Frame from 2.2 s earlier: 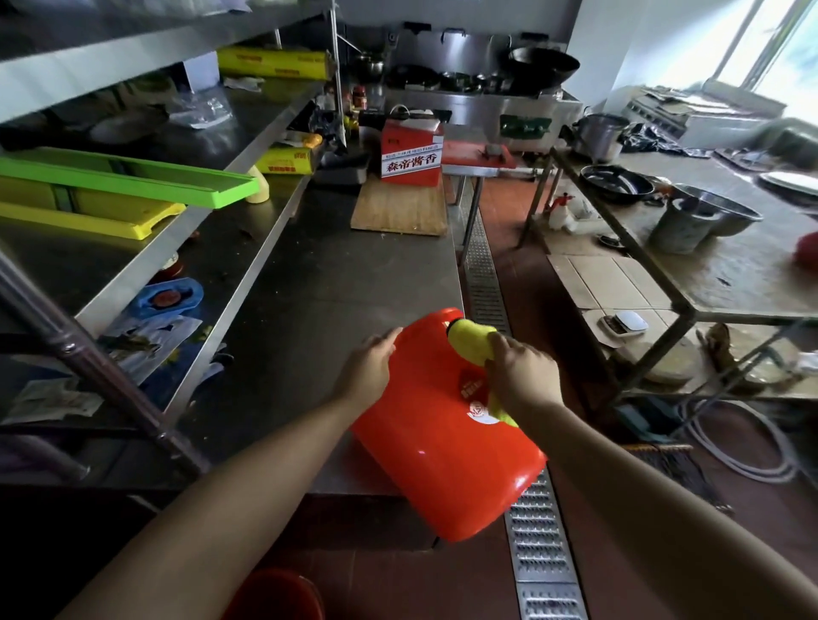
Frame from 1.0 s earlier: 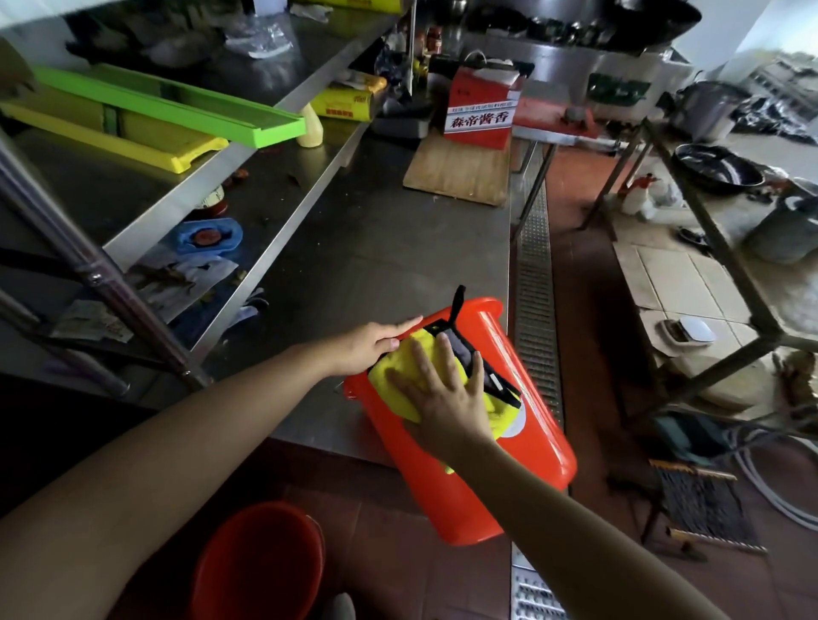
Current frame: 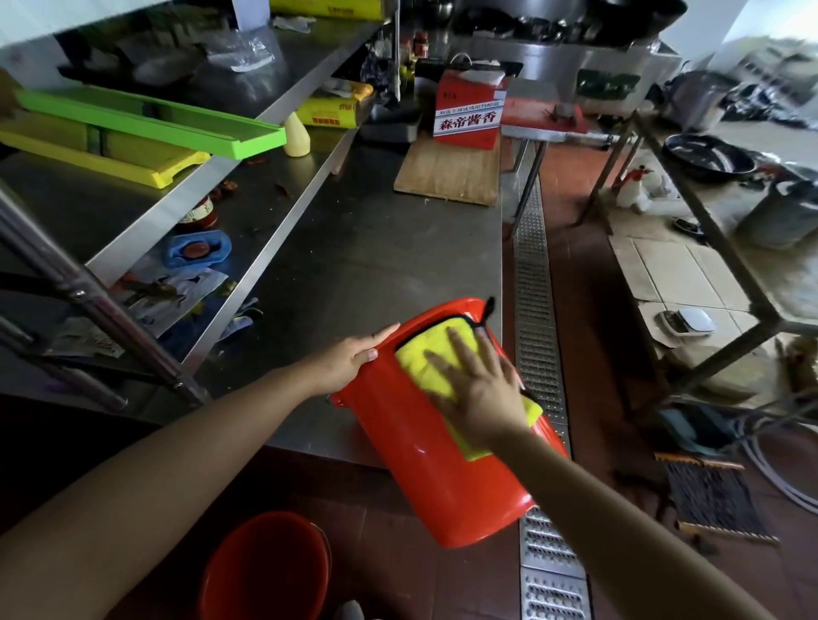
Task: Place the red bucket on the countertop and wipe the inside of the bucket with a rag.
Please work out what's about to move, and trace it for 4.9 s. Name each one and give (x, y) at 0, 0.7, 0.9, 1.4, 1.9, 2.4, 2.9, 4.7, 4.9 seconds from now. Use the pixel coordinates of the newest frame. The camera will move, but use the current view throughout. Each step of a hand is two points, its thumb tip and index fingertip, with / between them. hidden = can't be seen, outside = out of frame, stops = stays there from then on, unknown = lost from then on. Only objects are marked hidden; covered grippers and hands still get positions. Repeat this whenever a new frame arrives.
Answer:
yellow rag with black trim: (458, 377) (443, 419) (477, 403) (469, 429) (501, 427) (505, 428) (486, 425) (451, 398) (439, 380)
left hand: (379, 348)/(400, 321) (391, 341)/(414, 316) (390, 341)/(414, 316) (393, 339)/(416, 313) (389, 344)/(419, 313) (370, 365)/(447, 307) (368, 364)/(458, 308) unknown
right hand: (428, 392)/(430, 350) (410, 467)/(391, 423) (446, 422)/(450, 377) (427, 469)/(419, 421) (476, 447)/(489, 400) (480, 449)/(490, 402) (455, 479)/(456, 421) (421, 448)/(424, 392) (397, 407)/(405, 358)

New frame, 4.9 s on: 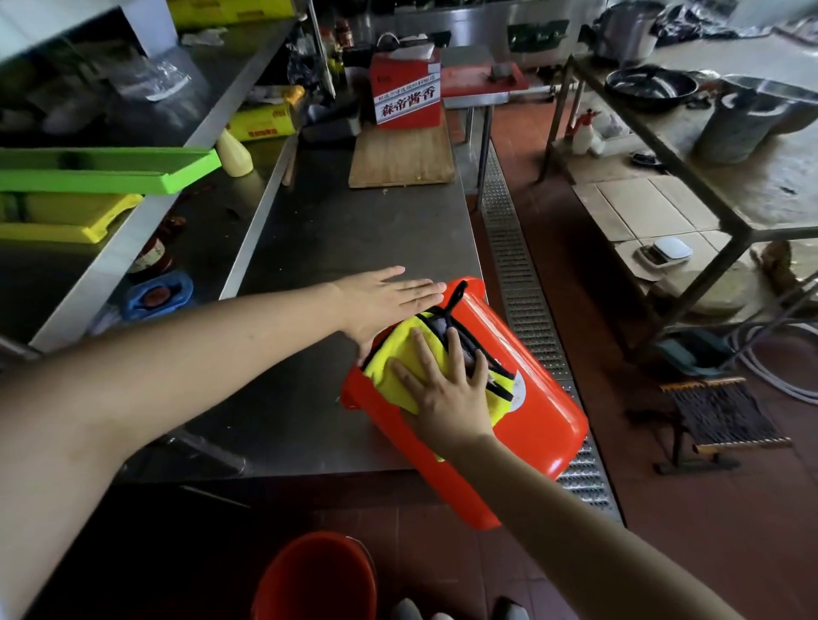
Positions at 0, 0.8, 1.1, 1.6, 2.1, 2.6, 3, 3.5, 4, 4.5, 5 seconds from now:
red plastic bucket: hidden (463, 398) (463, 397) (458, 405) (445, 406) (437, 414) (433, 428) (426, 429) (423, 444) (422, 458) (440, 457)
yellow rag with black trim: (435, 372) (471, 387) (463, 374) (508, 427) (444, 382) (484, 419) (422, 367) (501, 446) (410, 380) (474, 455) (455, 452)
right hand: (399, 410)/(395, 358) (439, 414)/(436, 362) (447, 408)/(433, 356) (506, 469)/(481, 420) (432, 415)/(415, 369) (482, 463)/(462, 406) (413, 389)/(401, 344) (505, 491)/(480, 436) (399, 398)/(386, 354) (474, 501)/(451, 445) (447, 490)/(428, 434)

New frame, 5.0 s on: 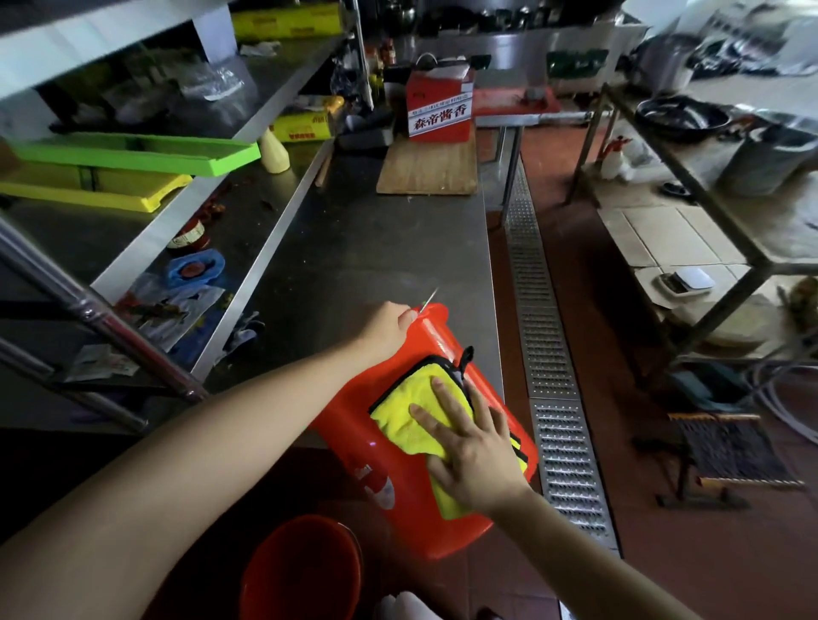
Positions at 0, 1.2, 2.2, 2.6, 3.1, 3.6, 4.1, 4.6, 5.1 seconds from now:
red plastic bucket: (424, 431) (432, 405) (436, 404) (436, 400) (435, 405) (439, 404) (438, 400) stops
yellow rag with black trim: (437, 424) (461, 338) (490, 362) (425, 424) (507, 377) (478, 418) (514, 416) (432, 380) (494, 421)
left hand: (411, 310)/(402, 327) (395, 324)/(386, 321) (396, 323)/(382, 326) (394, 328)/(379, 326) (395, 322)/(380, 327) (390, 327)/(377, 329) (396, 320)/(381, 325) stops
right hand: (426, 457)/(414, 405) (452, 343)/(454, 314) (477, 371)/(476, 338) (423, 466)/(394, 425) (496, 387)/(500, 356) (469, 457)/(453, 412) (503, 455)/(494, 411) (426, 414)/(396, 380) (497, 460)/(469, 423)

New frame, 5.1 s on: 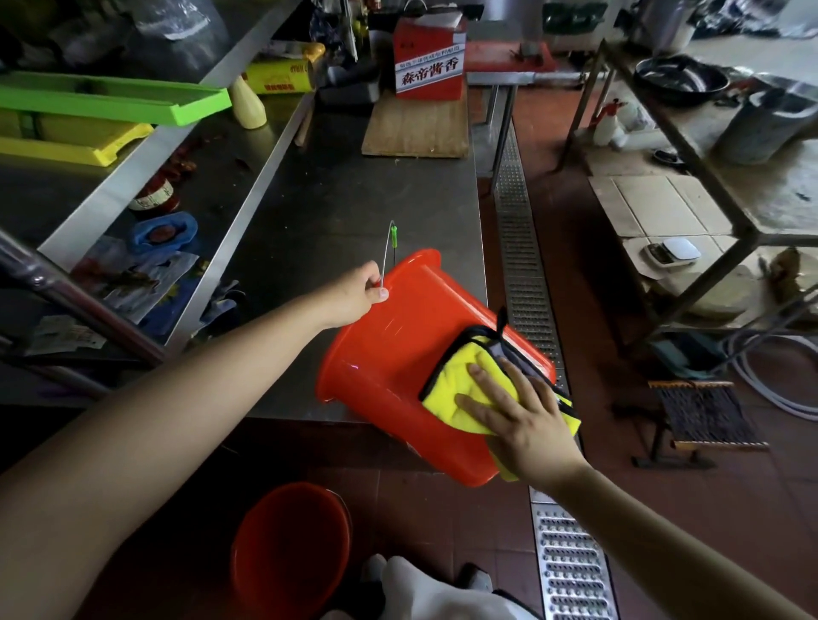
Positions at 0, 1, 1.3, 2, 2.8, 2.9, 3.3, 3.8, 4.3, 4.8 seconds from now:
red plastic bucket: (432, 368) (429, 370) (430, 377) (424, 385) (434, 408) (440, 411) (438, 412) (425, 368) (424, 362) (419, 377)
yellow rag with black trim: (486, 394) (493, 384) (423, 334) (488, 406) (463, 409) (469, 414) (468, 415) (474, 407) (417, 340) (389, 351)
left hand: (385, 289)/(373, 293) (373, 301)/(364, 305) (362, 316)/(352, 317) (343, 344)/(333, 346) (337, 379)/(323, 383) (344, 376)/(329, 381) (415, 303)/(397, 286) (382, 271)/(375, 263) (354, 299)/(352, 287) (379, 273)/(381, 284)
right hand: (488, 432)/(461, 396) (504, 416)/(470, 378) (422, 357)/(397, 318) (493, 438)/(465, 398) (468, 448)/(442, 404) (471, 453)/(445, 409) (468, 455)/(440, 411) (479, 443)/(445, 409) (417, 371)/(393, 329) (385, 383)/(360, 350)

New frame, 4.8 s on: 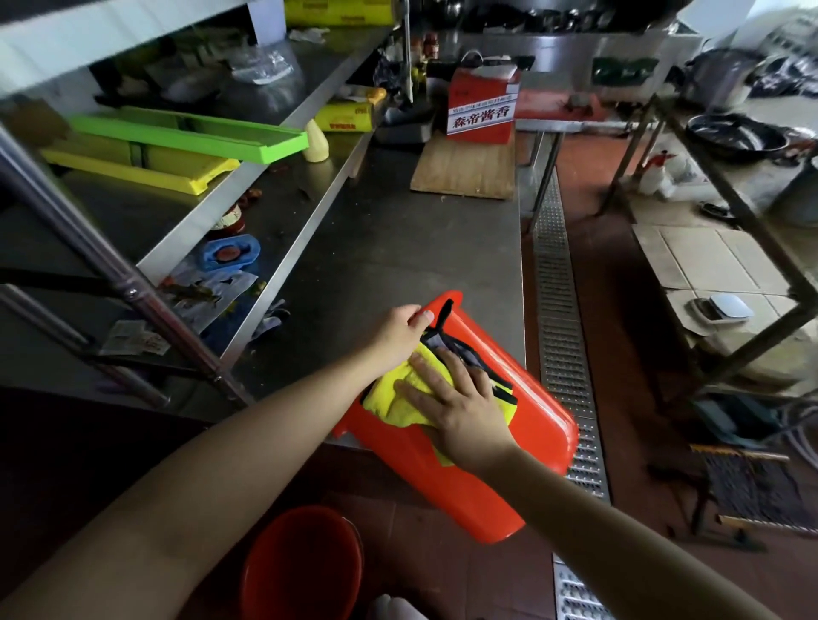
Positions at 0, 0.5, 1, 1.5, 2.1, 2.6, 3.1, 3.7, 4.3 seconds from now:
red plastic bucket: (460, 417) (491, 389) (496, 393) (504, 396) (523, 414) (523, 401) (485, 397) (476, 401) (471, 397)
yellow rag with black trim: (432, 387) (468, 364) (513, 329) (506, 357) (495, 407) (592, 392) (542, 400) (535, 403) (526, 400)
left hand: (430, 311)/(429, 321) (461, 298)/(457, 289) (467, 297)/(463, 293) (479, 301)/(476, 298) (493, 315)/(487, 314) (506, 305)/(496, 294) (475, 289)/(469, 293) (379, 379)/(385, 383) (372, 384)/(367, 374)
right hand: (426, 420)/(404, 384) (455, 394)/(439, 352) (499, 347)/(499, 308) (508, 385)/(487, 347) (488, 440)/(461, 408) (582, 417)/(574, 370) (527, 426)/(526, 379) (519, 434)/(518, 385) (508, 427)/(508, 382)

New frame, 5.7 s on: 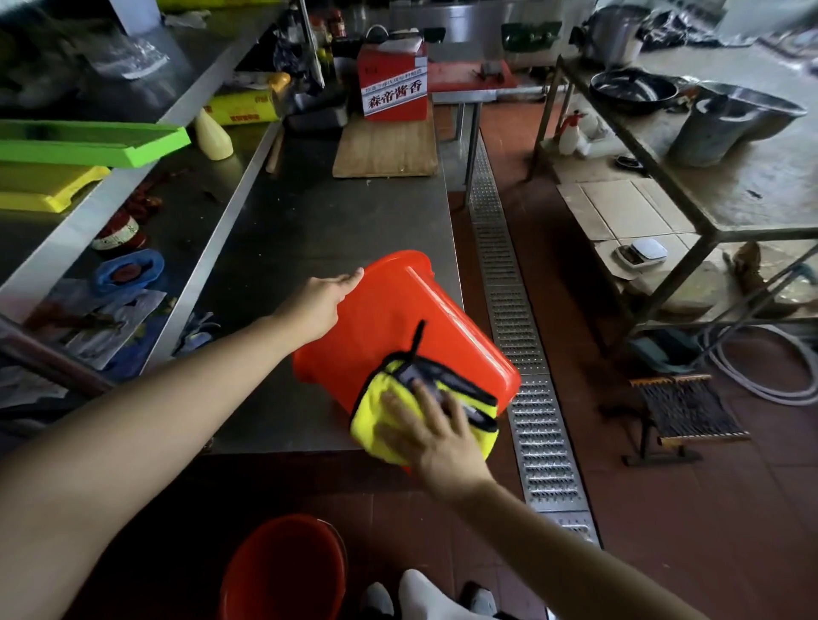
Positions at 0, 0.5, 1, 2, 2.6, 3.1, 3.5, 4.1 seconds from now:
red plastic bucket: (403, 358) (408, 352) (396, 357) (391, 360) (383, 359) (386, 364) (383, 363) (375, 366)
yellow rag with black trim: (419, 412) (488, 344) (410, 417) (389, 367) (419, 403) (373, 315) (422, 384) (411, 364)
left hand: (323, 297)/(357, 264) (336, 302)/(368, 259) (326, 284)/(367, 252) (339, 284)/(358, 260) (336, 287)/(355, 261) (325, 290)/(348, 265) (321, 294)/(341, 268) (306, 304)/(326, 276)
right hand: (409, 452)/(379, 428) (478, 363)/(474, 328) (401, 455)/(370, 431) (373, 400)/(349, 368) (411, 443)/(388, 402) (356, 339)/(345, 302) (414, 423)/(398, 372) (412, 397)/(390, 347)

